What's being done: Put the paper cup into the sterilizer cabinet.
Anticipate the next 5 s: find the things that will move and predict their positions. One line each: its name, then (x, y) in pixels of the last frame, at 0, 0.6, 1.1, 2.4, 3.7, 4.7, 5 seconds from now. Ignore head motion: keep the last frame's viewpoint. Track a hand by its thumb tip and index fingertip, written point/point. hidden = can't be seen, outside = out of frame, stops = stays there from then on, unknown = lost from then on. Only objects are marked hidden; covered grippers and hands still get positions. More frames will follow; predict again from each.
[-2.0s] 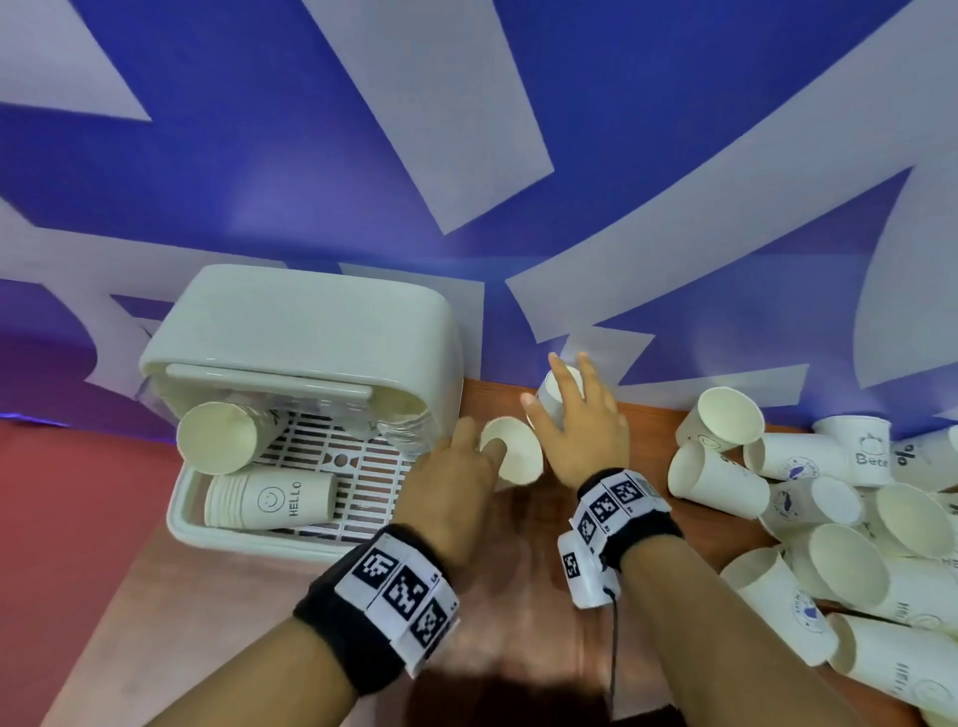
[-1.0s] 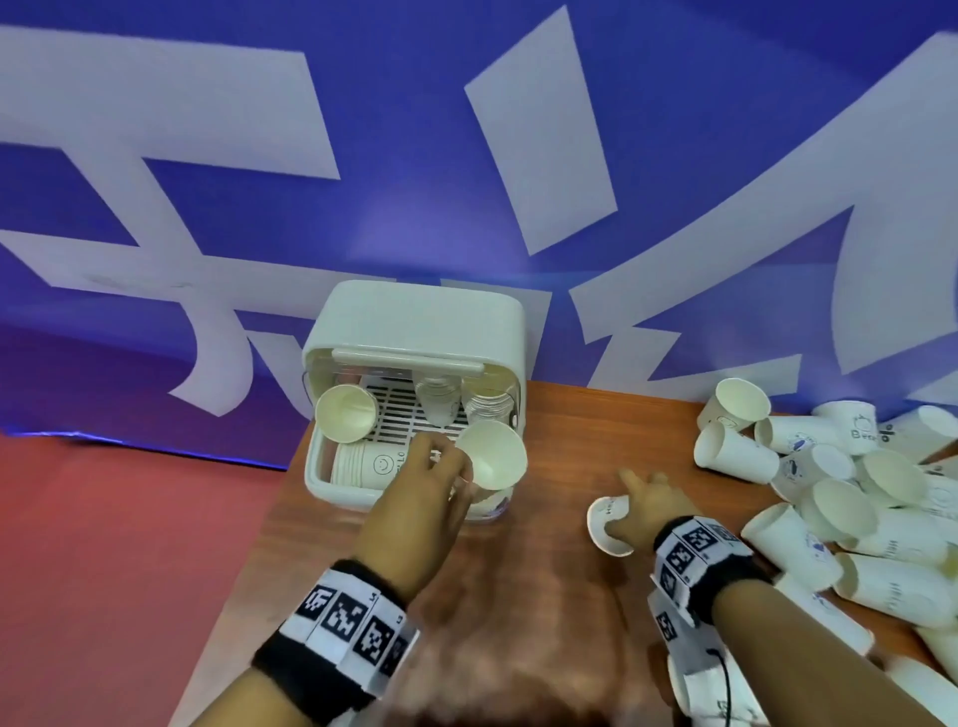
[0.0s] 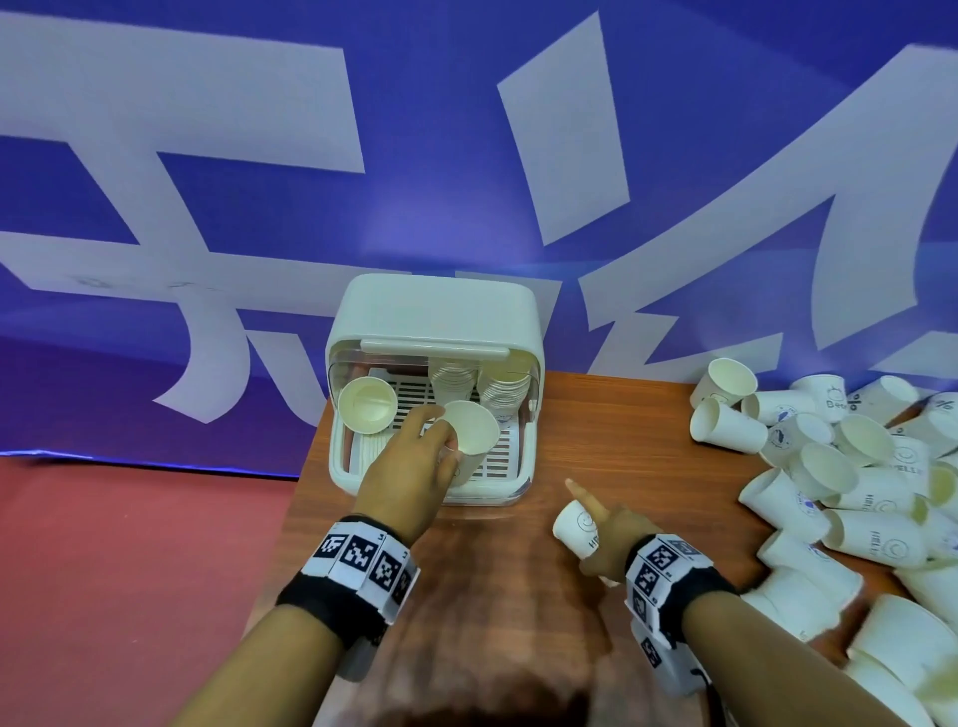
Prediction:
white paper cup: (469, 435) (500, 434) (502, 446) hidden hidden hidden hidden
white HELLO paper cup: (579, 531) (614, 499) (606, 474) (500, 448) stops
white paper cup: hidden hidden hidden hidden hidden (602, 567) (531, 529)
white paper cup: (732, 660) (732, 660) (732, 660) (732, 660) (732, 660) (657, 599) (601, 550)
left hand: (457, 446)/(454, 444) (492, 448)/(488, 443) (501, 467)/(504, 452) (498, 488)/(504, 461) (750, 634)/(761, 603) (603, 601)/(597, 584) (542, 545)/(529, 535)
right hand: (581, 567)/(569, 477) (625, 510)/(623, 513) (618, 521)/(614, 513) (560, 486)/(547, 456) (838, 710)/(808, 664) (729, 616)/(712, 600) (654, 564)/(638, 558)

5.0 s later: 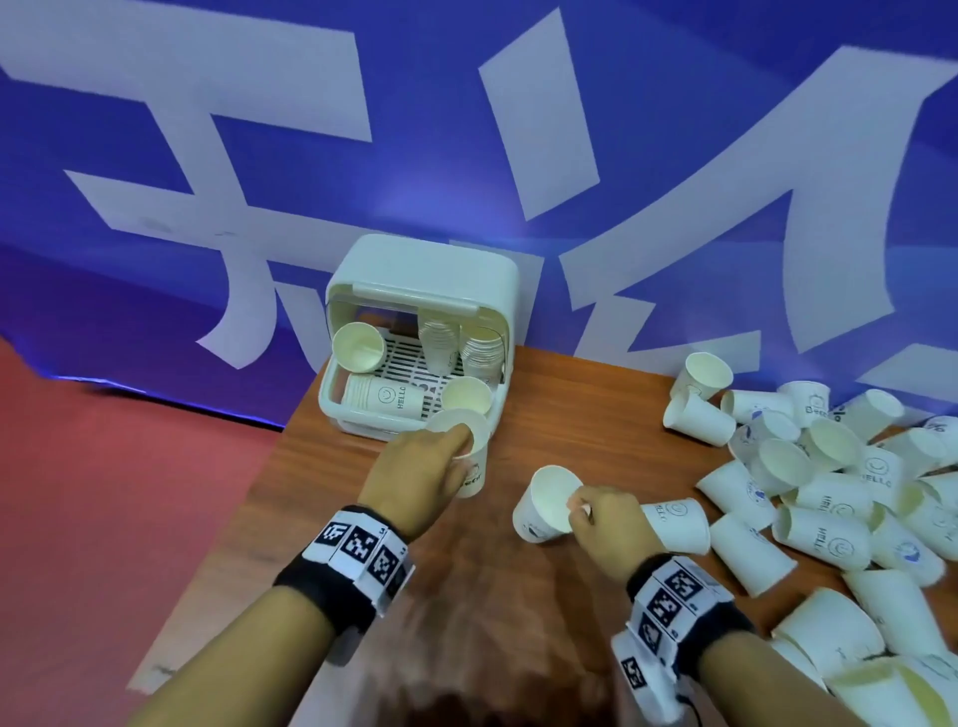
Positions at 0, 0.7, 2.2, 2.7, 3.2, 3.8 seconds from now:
white paper cup: (463, 450) (467, 368) hidden hidden hidden hidden
white paper cup: (546, 504) (540, 438) (467, 381) (466, 395) stops
white HELLO paper cup: (677, 526) (677, 526) (677, 526) (677, 526) (677, 526) (684, 489)
left hand: (469, 464)/(459, 454) (465, 387)/(466, 383) (394, 359)/(404, 351) (426, 372)/(436, 363) (544, 439)/(550, 430) (681, 476)/(698, 454)
right hand: (580, 510)/(570, 506) (547, 456)/(550, 447) (466, 396)/(459, 391) (486, 406)/(480, 397) (602, 486)/(602, 482) (765, 544)/(764, 529)

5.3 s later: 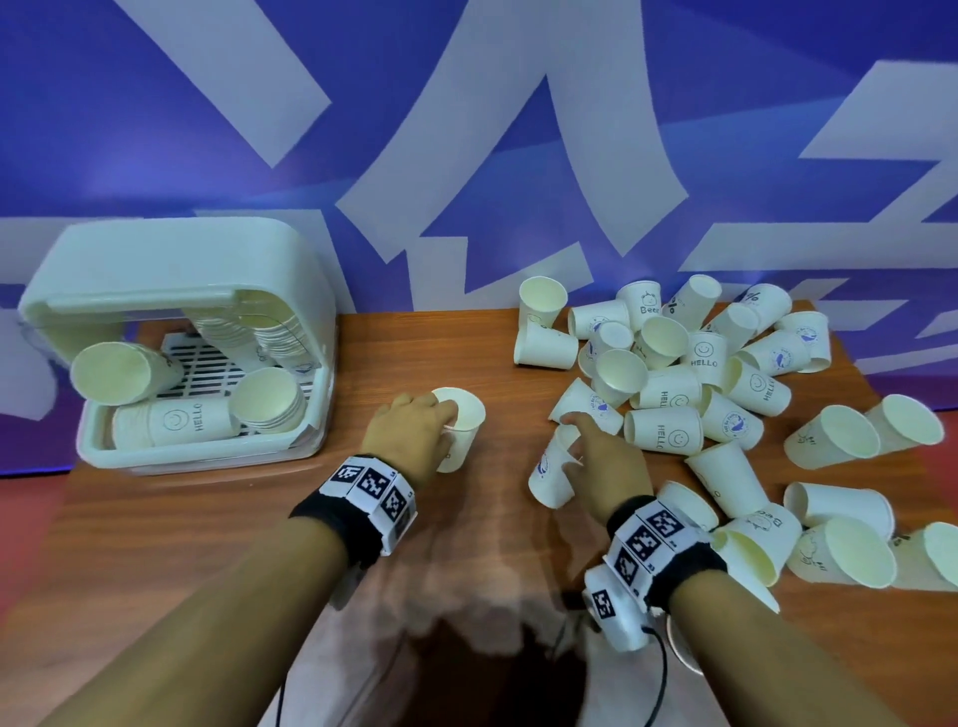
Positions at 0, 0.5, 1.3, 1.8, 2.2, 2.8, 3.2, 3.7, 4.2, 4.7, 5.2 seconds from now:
white HELLO paper cup: (457, 426) (333, 417) (183, 357) (240, 367) (256, 388) (218, 397) hidden hidden hidden hidden hidden
paper cup with blue logo: (555, 466) (421, 433) (356, 421) (368, 408) (367, 401) (251, 359) (252, 385) (263, 388) stops
white paper cup: (610, 601) (610, 601) (610, 601) (610, 601) (610, 601) (610, 601) (610, 601) (610, 601) (610, 601) (648, 576) (619, 578)
white paper cup: (692, 647) (692, 647) (692, 647) (692, 647) (692, 647) (692, 647) (692, 647) (692, 647) (721, 657) (749, 667) (730, 661)
left hand: (452, 430)/(449, 417) (333, 414)/(329, 410) (202, 387)/(201, 385) (243, 385)/(248, 383) (244, 407)/(260, 398) (107, 393)/(130, 383) (89, 395)/(112, 385) (239, 426)/(257, 419) (492, 515)/(497, 511) (674, 601)/(681, 545) (636, 598)/(635, 569)
right hand: (573, 458)/(562, 416) (437, 429)/(434, 429) (369, 419)/(352, 409) (382, 413)/(367, 403) (380, 405)/(362, 399) (266, 397)/(239, 388) (260, 405)/(241, 390) (362, 452)/(359, 442) (583, 541)/(575, 528) (728, 647)/(722, 597) (705, 656)/(703, 593)

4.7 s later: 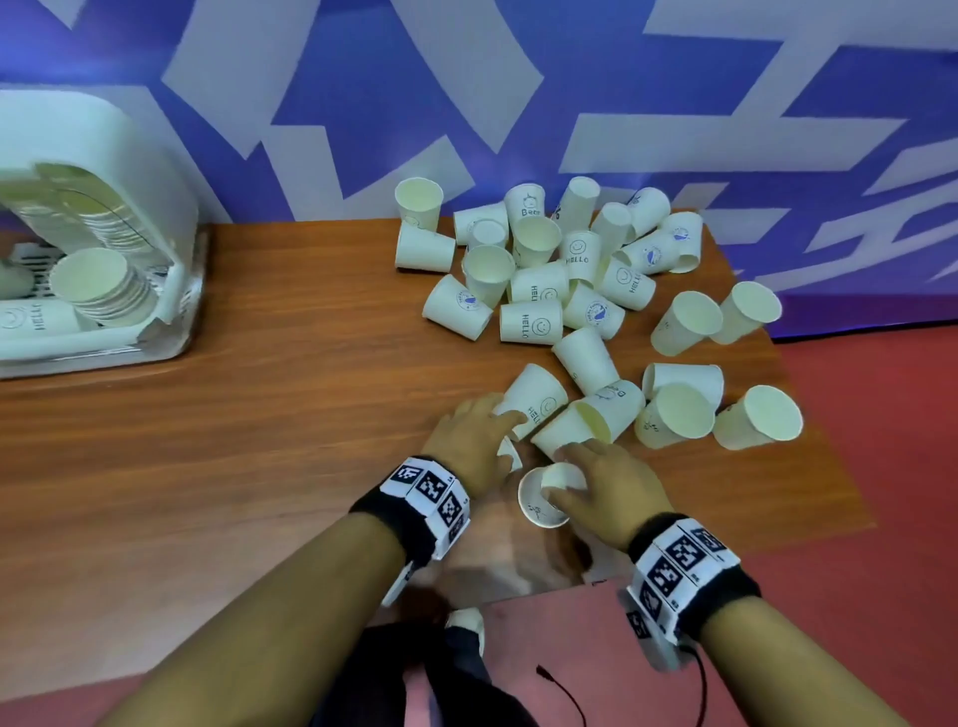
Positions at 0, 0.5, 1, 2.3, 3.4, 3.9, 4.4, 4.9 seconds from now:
white paper cup: (509, 453) (482, 456) (381, 407) outside (38, 250) (14, 256) hidden hidden
white paper cup: (548, 495) (537, 494) (437, 384) (8, 289) (103, 224) (8, 192) (53, 255) (81, 267)
left hand: (509, 458)/(523, 413) (475, 459)/(479, 436) (381, 421)/(373, 413) outside (60, 269)/(70, 283) outside outside outside
right hand: (547, 489)/(554, 453) (530, 500)/(539, 452) (451, 418)/(463, 323) (76, 312)/(91, 317) (137, 247)/(133, 252) (31, 222)/(30, 222) (58, 271)/(59, 268) (101, 269)/(106, 263)

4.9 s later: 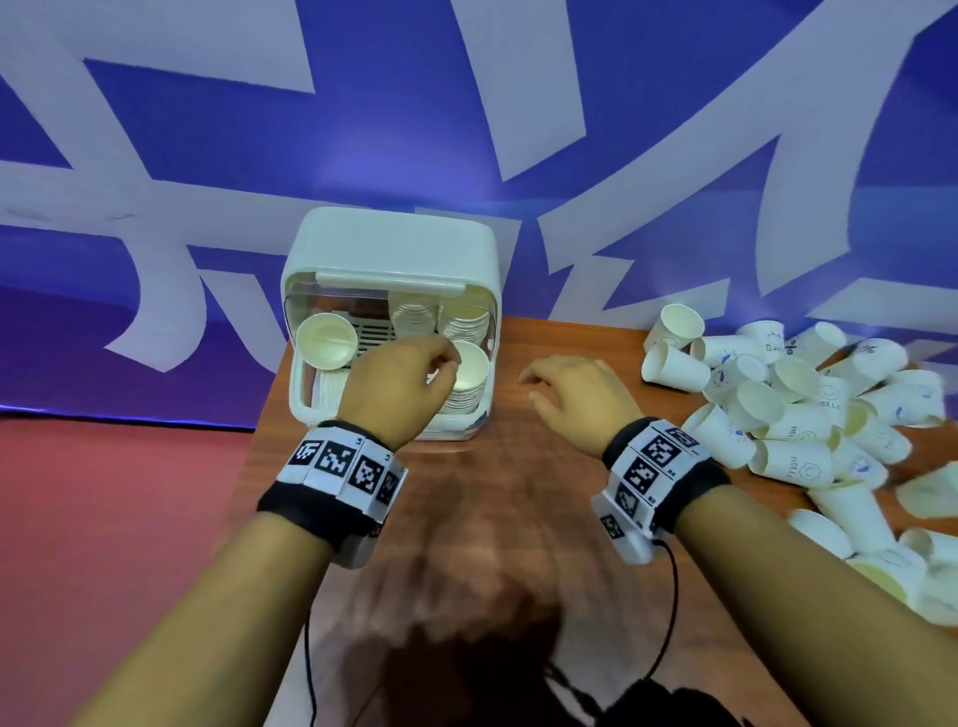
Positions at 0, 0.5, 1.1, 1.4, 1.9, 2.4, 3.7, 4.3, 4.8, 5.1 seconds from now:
white HELLO paper cup: (820, 532) (820, 532) (794, 546) (785, 547) (761, 559) (745, 521) (444, 368) (457, 335) (464, 359) (458, 366)
paper cup with blue logo: (878, 610) (878, 610) (878, 610) (881, 619) (881, 622) (846, 572) (568, 420) (576, 401) (574, 398) (523, 347)
left hand: (452, 363)/(458, 365) (615, 450)/(606, 449) (844, 529)/(837, 514) (841, 532)/(842, 507) (796, 525)/(789, 519) (774, 513)/(762, 506) (438, 366)/(443, 359) (477, 356)/(473, 355) (473, 374)/(479, 369) (416, 368)/(423, 366)
right hand: (533, 389)/(520, 379) (696, 480)/(682, 467) (884, 577)/(860, 566) (888, 591)/(861, 572) (876, 598)/(844, 573) (859, 565)/(848, 557) (593, 428)/(586, 421) (597, 409)/(592, 403) (595, 406)/(588, 399) (546, 370)/(540, 363)

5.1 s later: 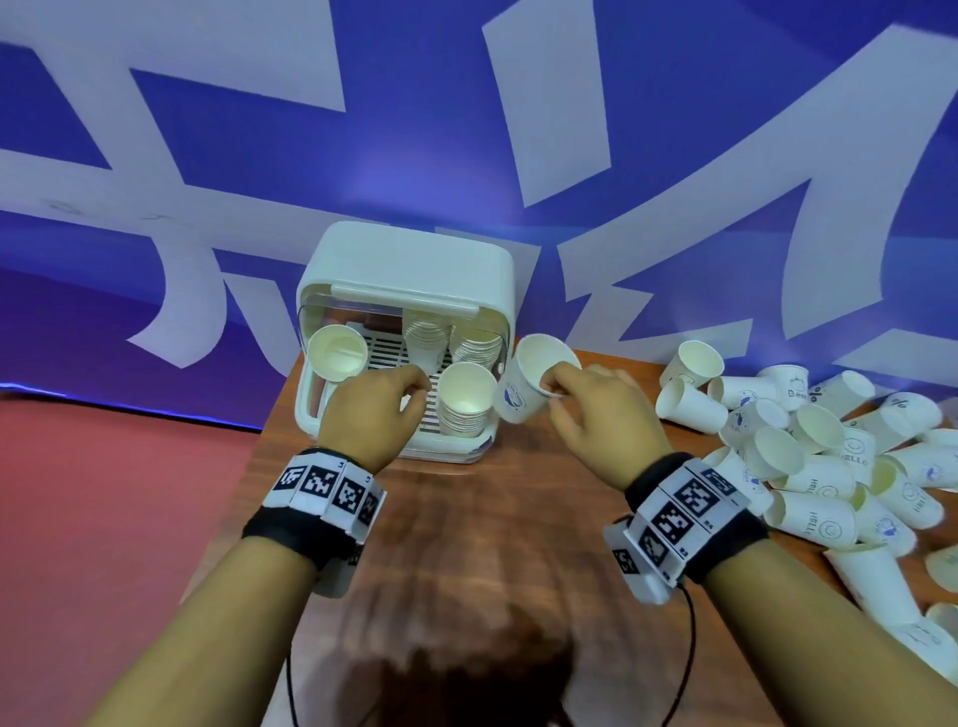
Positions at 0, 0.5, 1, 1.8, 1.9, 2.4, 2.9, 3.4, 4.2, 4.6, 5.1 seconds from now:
paper cup with blue logo: (533, 376) (468, 370) (463, 387) (469, 389) (469, 389) hidden hidden hidden hidden hidden hidden
stack of nested paper cups: (465, 402) (465, 402) (465, 402) (465, 402) (465, 402) (467, 398) (459, 390) (430, 358) (427, 355) (428, 352) (443, 368)
left hand: (423, 389)/(430, 387) (380, 384)/(390, 384) (396, 386)/(405, 387) (444, 426)/(453, 416) (445, 436)/(443, 403) (445, 386)/(436, 383) (446, 388)/(439, 380) (417, 356)/(424, 352) (413, 354)/(415, 328) (425, 366)/(421, 346) (563, 417)/(564, 404)
right hand: (554, 402)/(549, 394) (489, 395)/(477, 392) (497, 404)/(483, 391) (547, 444)/(536, 432) (543, 449)/(534, 433) (484, 418)/(500, 384) (462, 400)/(477, 382) (438, 366)/(440, 349) (437, 363)/(443, 368) (479, 383)/(480, 385) (596, 440)/(590, 437)

